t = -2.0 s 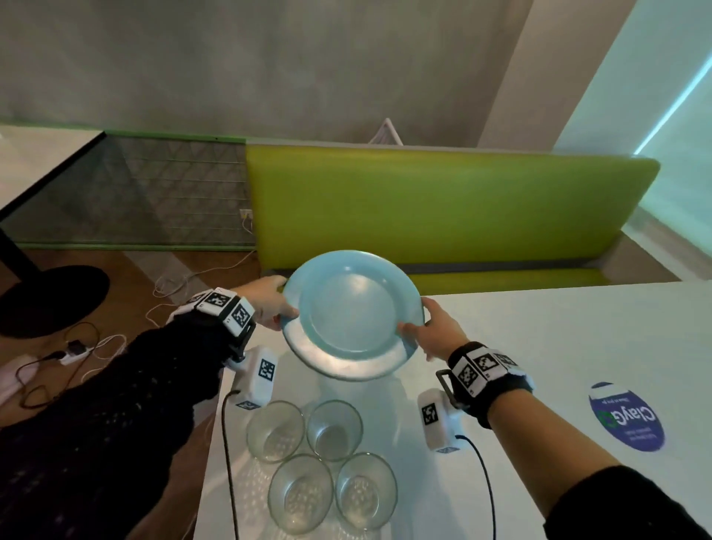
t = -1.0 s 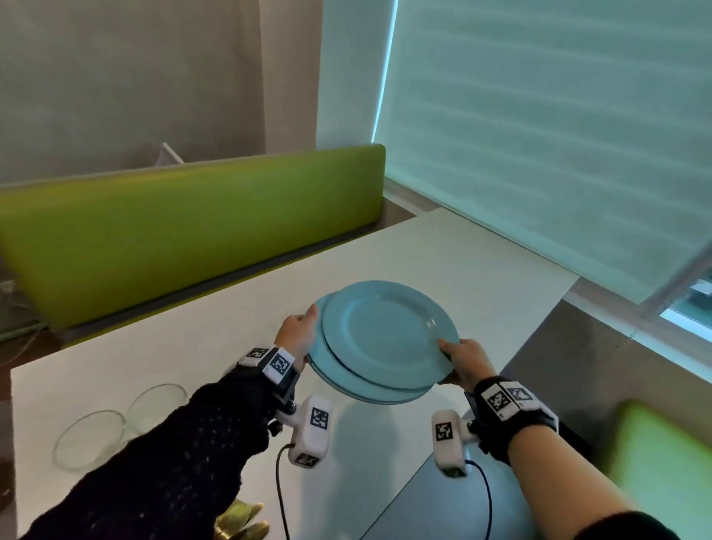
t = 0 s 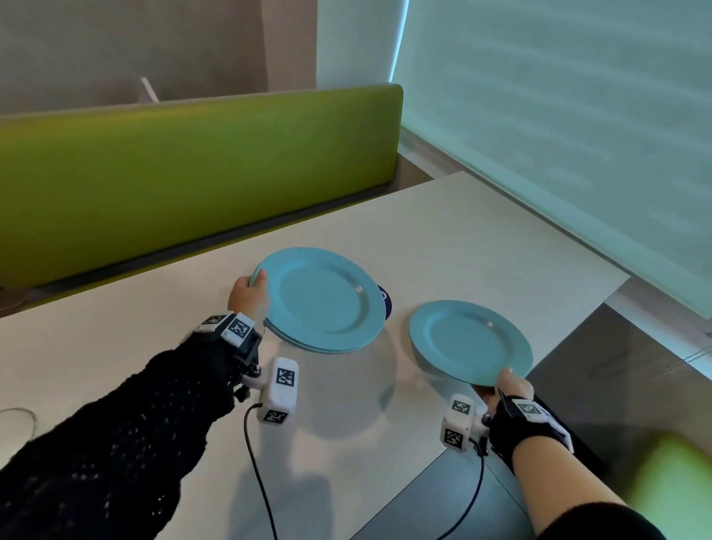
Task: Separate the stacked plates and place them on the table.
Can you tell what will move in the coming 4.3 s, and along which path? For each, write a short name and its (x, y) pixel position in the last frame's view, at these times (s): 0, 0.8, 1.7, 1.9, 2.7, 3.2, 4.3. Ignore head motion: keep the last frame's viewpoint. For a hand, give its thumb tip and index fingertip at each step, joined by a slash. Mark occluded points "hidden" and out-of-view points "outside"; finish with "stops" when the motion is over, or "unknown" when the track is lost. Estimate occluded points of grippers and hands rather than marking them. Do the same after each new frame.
light blue plate: (319, 297) (325, 302) (322, 360) (323, 372) (355, 407) (347, 415) (320, 426)
light blue plate: hidden hidden hidden (243, 379) (161, 348) (190, 360) (253, 348)
left hand: (260, 272)/(262, 283) (267, 272)/(269, 287) (216, 328)/(235, 347) (183, 342)/(205, 354) (48, 334)/(74, 338) (82, 338)/(109, 342) (161, 295)/(192, 308)
right hand: (499, 368)/(498, 371) (472, 375)/(483, 387) (351, 403)/(350, 408) (356, 415)/(354, 418) (373, 455)/(371, 462) (352, 465)/(354, 477) (328, 363)/(319, 379)

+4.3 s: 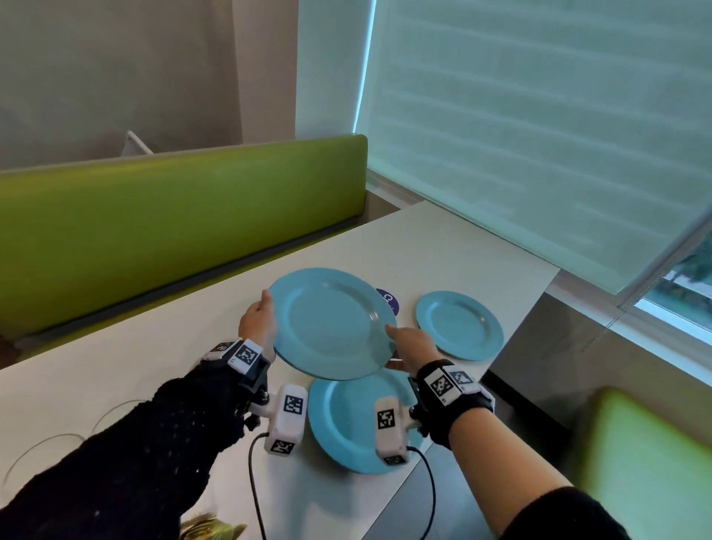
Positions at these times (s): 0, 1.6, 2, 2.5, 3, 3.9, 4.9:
light blue plate: (332, 323) (378, 267) (369, 255) stops
light blue plate: hidden (286, 268) (283, 271) (283, 273) (289, 297) (270, 305) (265, 301)
left hand: (262, 289)/(273, 303) (238, 251)/(238, 261) (235, 256)/(234, 266) (233, 259)/(234, 270) (235, 286)/(241, 301) (191, 294)/(228, 314) (187, 296)/(199, 324)
right hand: (387, 327)/(383, 338) (398, 272)/(394, 283) (381, 267)/(381, 273) (376, 266)/(380, 267) (334, 279)/(330, 283) (309, 280)/(305, 292) (306, 274)/(304, 285)

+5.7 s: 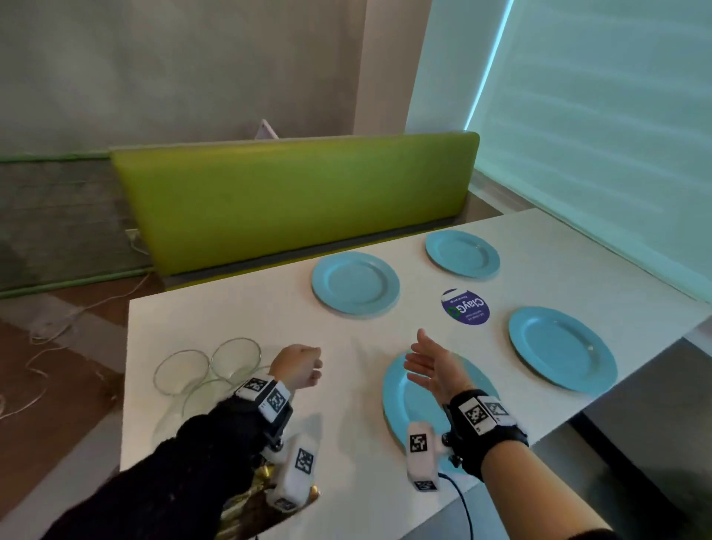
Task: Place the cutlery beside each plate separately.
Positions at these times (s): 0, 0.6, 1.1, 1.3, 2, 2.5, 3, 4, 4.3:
bunch of gold cutlery: (254, 490) (254, 490) (246, 484) (241, 489) (301, 419) (396, 366) (452, 326) (443, 314) (447, 308)
gold spoon: hidden hidden hidden hidden hidden hidden (456, 323) (506, 358) (502, 365)
left hand: (319, 351)/(321, 355) (247, 501)/(238, 463) (241, 493)/(234, 463) (237, 493)/(229, 473) (304, 432)/(305, 438) (408, 375)/(404, 383) (450, 341)/(459, 340) (442, 323)/(448, 322) (446, 317)/(450, 315)
right hand: (416, 333)/(408, 349) (370, 416)/(370, 434) (364, 422)/(364, 438) (360, 420)/(363, 433) (362, 416)/(365, 416) (407, 363)/(398, 371) (456, 329)/(454, 332) (502, 363)/(504, 366) (497, 371)/(503, 371)

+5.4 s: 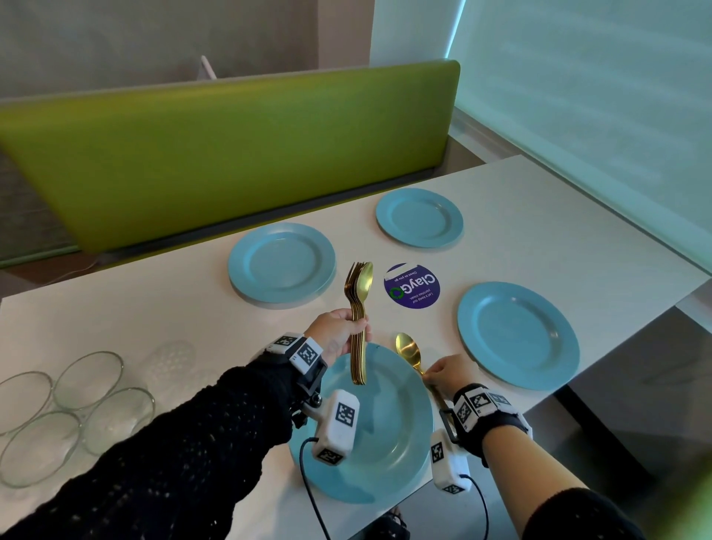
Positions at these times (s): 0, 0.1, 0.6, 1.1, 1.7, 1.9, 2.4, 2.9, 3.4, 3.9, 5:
bunch of gold cutlery: (358, 316) (358, 316) (401, 302) (458, 281) (459, 264) (466, 261) (468, 263) (465, 264) (462, 269) (437, 267) (357, 203)
gold spoon: (424, 375) (424, 375) (433, 387) stops
gold spoon: hidden hidden hidden (463, 283) (557, 290) (559, 304) (550, 309) (547, 310) (551, 303) (556, 307) (556, 307)
gold spoon: hidden hidden hidden hidden hidden hidden hidden hidden hidden (452, 256) (458, 189)
left hand: (366, 322)/(369, 320) (366, 322)/(368, 319) (407, 309)/(414, 306) (463, 286)/(471, 285) (464, 268)/(469, 268) (471, 267)/(475, 265) (473, 269)/(478, 267) (469, 270)/(475, 267) (467, 276)/(473, 275) (444, 277)/(452, 279) (362, 204)/(369, 208)
right hand: (426, 380)/(426, 383) (427, 381)/(426, 384) (414, 292)/(412, 303) (465, 275)/(466, 282) (563, 281)/(558, 289) (566, 294)/(563, 303) (560, 303)/(558, 312) (563, 304)/(557, 313) (558, 282)/(554, 290) (454, 270)/(443, 271) (462, 193)/(461, 197)

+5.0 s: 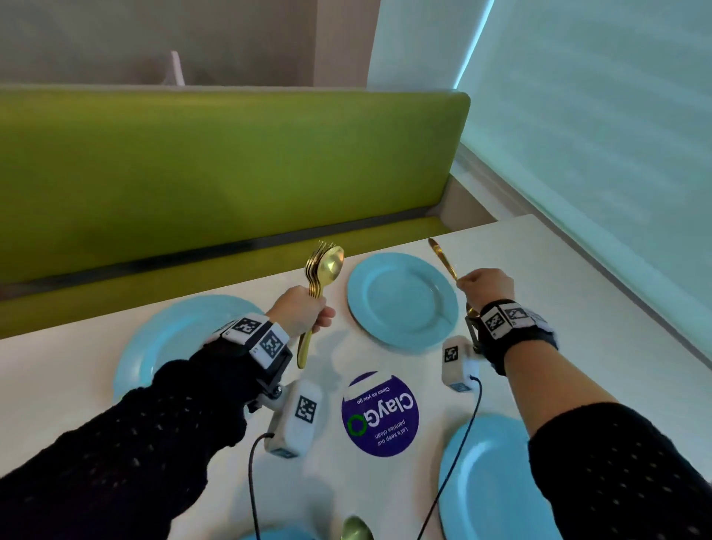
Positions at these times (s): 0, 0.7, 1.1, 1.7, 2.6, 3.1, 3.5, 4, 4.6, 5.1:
bunch of gold cutlery: (314, 295) (334, 286) (334, 283) (331, 287) (326, 309) (310, 353) (260, 372) (197, 313) (215, 309) (216, 311)
gold spoon: hidden hidden hidden hidden (344, 305) (314, 376) (274, 422) (293, 341) (284, 332) (279, 330)
left hand: (321, 296)/(329, 304) (342, 284)/(346, 290) (342, 283)/(345, 288) (336, 289)/(341, 292) (343, 315)/(341, 317) (329, 370)/(333, 377) (263, 376)/(270, 387) (202, 315)/(210, 327) (218, 306)/(228, 313) (219, 306)/(227, 314)
right hand: (461, 283)/(459, 285) (463, 290)/(467, 301) (470, 286)/(461, 289) (457, 290)/(446, 283) (396, 278)/(390, 269) (332, 357)/(320, 356) (300, 401)/(290, 411) (296, 340)/(300, 340) (290, 337)/(309, 336) (286, 332)/(301, 333)

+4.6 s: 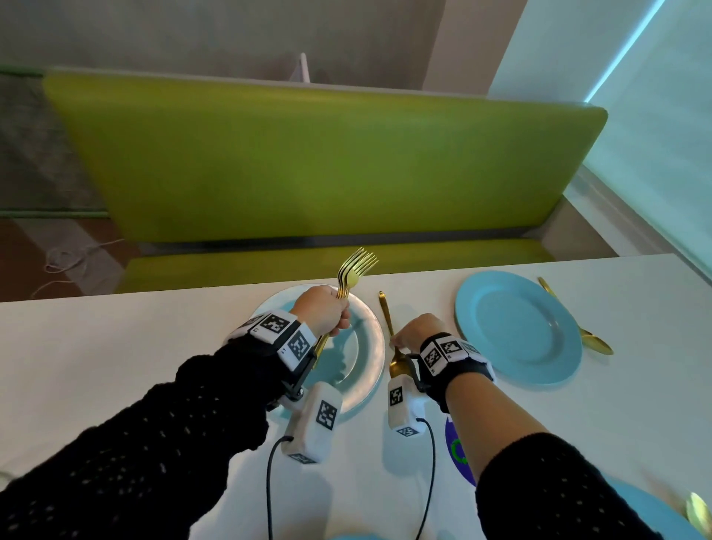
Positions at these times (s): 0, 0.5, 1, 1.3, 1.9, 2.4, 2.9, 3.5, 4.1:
bunch of gold cutlery: (339, 301) (340, 303) (340, 303) (339, 304) (372, 331) (359, 303) (367, 300) stops
gold fork: hidden hidden hidden hidden (374, 356) (446, 338) (443, 336) (447, 327) (453, 325)
left hand: (342, 298)/(351, 307) (342, 298)/(351, 308) (342, 299)/(351, 309) (344, 302)/(351, 313) (371, 345)/(386, 360) (367, 305)/(374, 313) (381, 301)/(381, 309) stops
right hand: (394, 341)/(411, 344) (389, 335)/(406, 340) (385, 335)/(403, 339) (384, 330)/(401, 341) (387, 345)/(375, 341) (445, 338)/(442, 341) (444, 335)/(453, 341) (444, 331)/(464, 335) (448, 328)/(467, 332)

